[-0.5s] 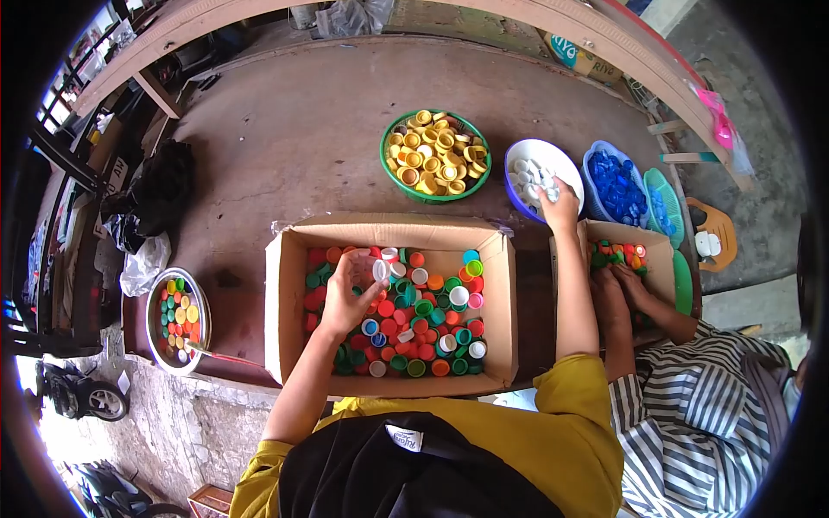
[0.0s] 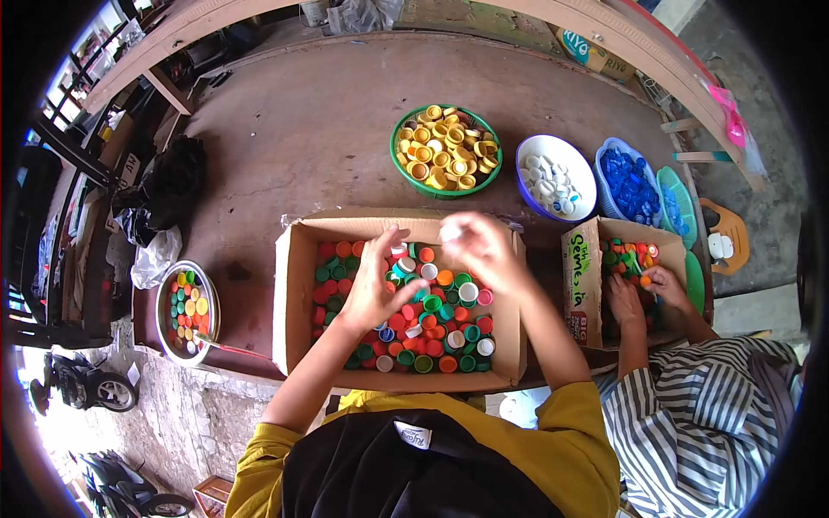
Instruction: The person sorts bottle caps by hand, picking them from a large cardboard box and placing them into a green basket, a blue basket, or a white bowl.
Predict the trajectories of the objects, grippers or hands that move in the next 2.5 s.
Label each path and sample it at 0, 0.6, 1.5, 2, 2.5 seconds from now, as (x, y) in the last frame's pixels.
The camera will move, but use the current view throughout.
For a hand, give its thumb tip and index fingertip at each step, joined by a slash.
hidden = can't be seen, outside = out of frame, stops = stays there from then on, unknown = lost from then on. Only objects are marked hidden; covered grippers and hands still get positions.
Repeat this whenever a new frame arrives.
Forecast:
white bottle cap: (398, 247) (400, 250) (531, 177) hidden hidden
left hand: (421, 277)/(401, 232) (396, 262)/(388, 255) (404, 274)/(409, 260) (398, 263)/(397, 252) (404, 264)/(397, 249)
right hand: (449, 246)/(447, 228) (498, 203)/(511, 172) (522, 182)/(532, 170) (474, 215)/(476, 192) (426, 262)/(421, 253)

